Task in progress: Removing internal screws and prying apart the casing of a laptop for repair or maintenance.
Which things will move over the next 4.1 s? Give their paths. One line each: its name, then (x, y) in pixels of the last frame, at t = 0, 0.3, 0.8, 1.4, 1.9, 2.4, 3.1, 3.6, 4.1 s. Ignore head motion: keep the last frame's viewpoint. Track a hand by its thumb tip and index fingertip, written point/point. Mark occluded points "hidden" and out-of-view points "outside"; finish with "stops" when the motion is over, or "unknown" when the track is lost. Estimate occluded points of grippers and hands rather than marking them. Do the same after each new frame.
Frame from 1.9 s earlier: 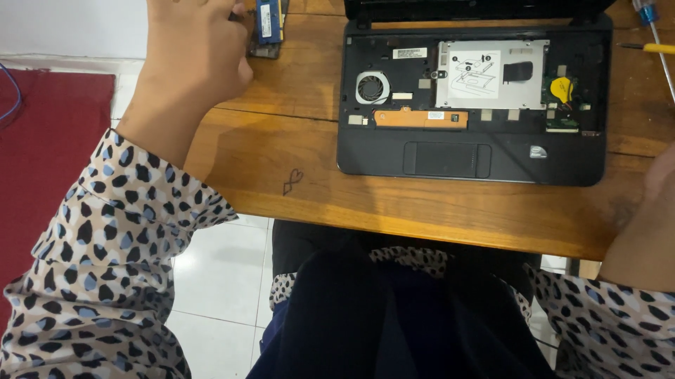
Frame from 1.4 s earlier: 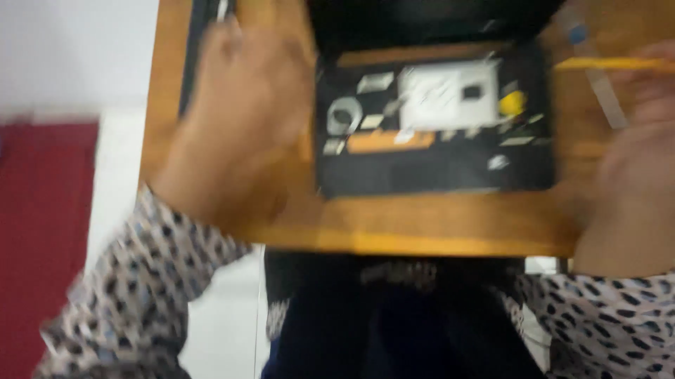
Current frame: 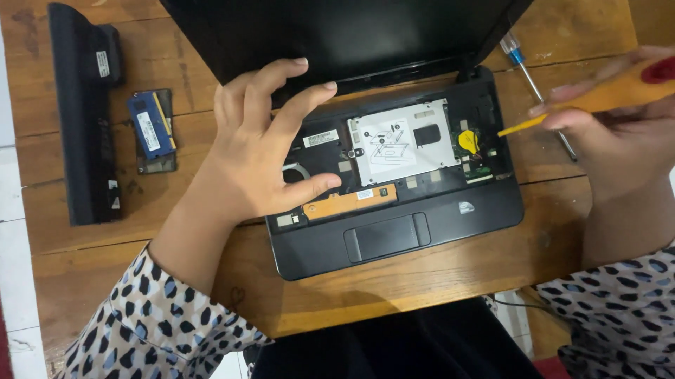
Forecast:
yellow-orange screwdriver: (606, 96) (605, 88) (600, 86) (595, 78) (593, 80) (591, 93) (586, 82) (586, 81) (588, 90)
right hand: (538, 107)/(564, 95) (558, 98)/(576, 79) (549, 87)/(589, 72) (571, 90)/(605, 43) (558, 85)/(612, 33) (551, 104)/(608, 42) (562, 96)/(565, 76) (552, 89)/(562, 87) (555, 92)/(568, 83)

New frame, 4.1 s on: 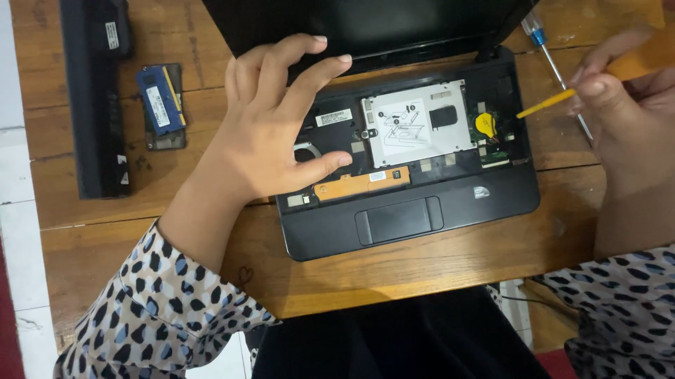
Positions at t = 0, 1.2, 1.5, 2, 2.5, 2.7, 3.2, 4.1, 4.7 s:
right hand: (582, 73)/(594, 64) (583, 67)/(572, 69) (591, 64)/(577, 73) (584, 70)/(573, 79) (607, 62)/(583, 76) (585, 65)/(584, 80) (593, 77)/(579, 84) (601, 80)/(586, 78) (579, 76)/(576, 95)

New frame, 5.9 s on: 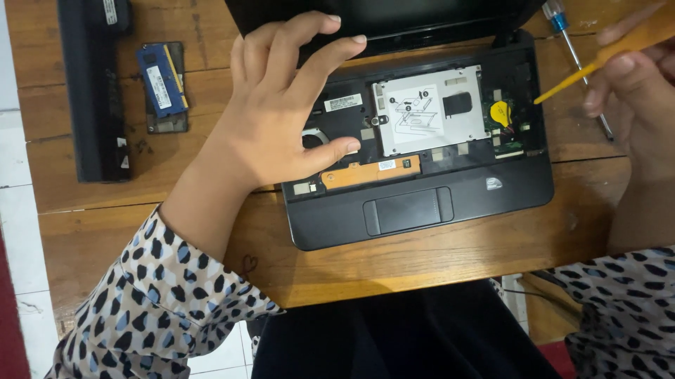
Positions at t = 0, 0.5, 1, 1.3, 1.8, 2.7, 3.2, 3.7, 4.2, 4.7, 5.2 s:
yellow-orange screwdriver: (618, 48) (624, 60) (621, 52) (625, 58) (620, 50) (614, 71) (580, 68) (544, 63) (584, 38) (607, 30) (589, 39)
left hand: (354, 148)/(355, 48) (354, 146)/(353, 48) (355, 147)/(355, 46) (354, 145)/(355, 47) (355, 145)/(354, 47) (500, 173)/(487, 106) (367, 127)/(386, 114) (103, 122)/(145, 137) (271, 112)/(212, 33) (286, 39)/outside (302, 48)/outside
right hand: (614, 51)/(604, 45) (617, 48)/(616, 42) (629, 46)/(625, 31) (608, 58)/(605, 55) (617, 46)/(599, 43) (626, 65)/(636, 45) (629, 73)/(598, 41) (583, 73)/(554, 84) (632, 28)/(593, 28) (614, 10)/(601, 19) (589, 19)/(572, 36)

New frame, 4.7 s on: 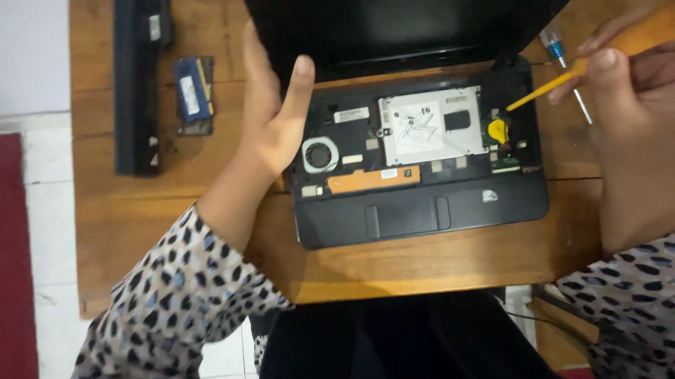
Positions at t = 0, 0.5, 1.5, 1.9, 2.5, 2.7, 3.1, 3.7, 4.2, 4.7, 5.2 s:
yellow-orange screwdriver: (596, 61) (581, 68) (566, 35) (576, 52) (579, 56) (578, 49) (562, 50) (573, 54) (574, 62) (568, 55) (573, 64)
left hand: (305, 61)/(268, 9) (318, 69)/(272, 8) (330, 73)/(262, 15) (330, 77)/(263, 10) (331, 76)/(252, 20) (332, 76)/(255, 18) (332, 77)/(254, 22) (333, 76)/(257, 17) stops
right hand: (601, 44)/(591, 51) (580, 51)/(566, 65) (549, 39)/(575, 4) (542, 51)/(554, 70) (558, 51)/(569, 49) (551, 45)/(559, 77) (569, 44)/(567, 35) (552, 58)/(556, 67) (565, 55)/(560, 64) (554, 57)/(554, 49) (593, 43)/(569, 72)

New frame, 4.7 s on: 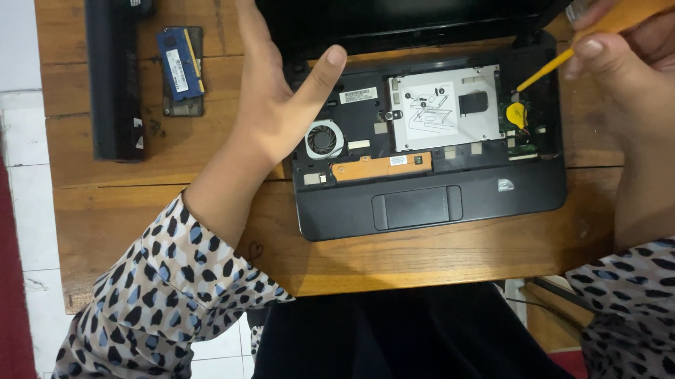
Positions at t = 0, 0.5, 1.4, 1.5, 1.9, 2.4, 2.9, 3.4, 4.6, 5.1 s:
yellow-orange screwdriver: (596, 32) (603, 42) (600, 36) (603, 40) (595, 35) (601, 41) (595, 38) (600, 47) (592, 41) (586, 36)
right hand: (580, 34)/(580, 25) (630, 18)/(595, 51) (601, 34)/(583, 35) (588, 41)/(588, 36) (585, 33)/(585, 25) (601, 29)/(585, 43) (585, 40)/(577, 38) (593, 42)/(578, 55) (594, 27)/(571, 34) (608, 17)/(572, 30)

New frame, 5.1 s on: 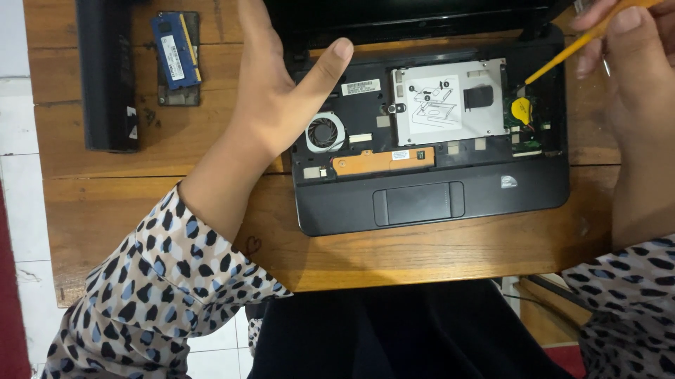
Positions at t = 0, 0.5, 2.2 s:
yellow-orange screwdriver: (597, 31) (604, 36) (581, 55)
left hand: (345, 45)/outside (396, 99)/(364, 25) (279, 102)/(256, 83)
right hand: (622, 10)/(582, 24) (669, 17)/(628, 10) (592, 57)/(599, 62)

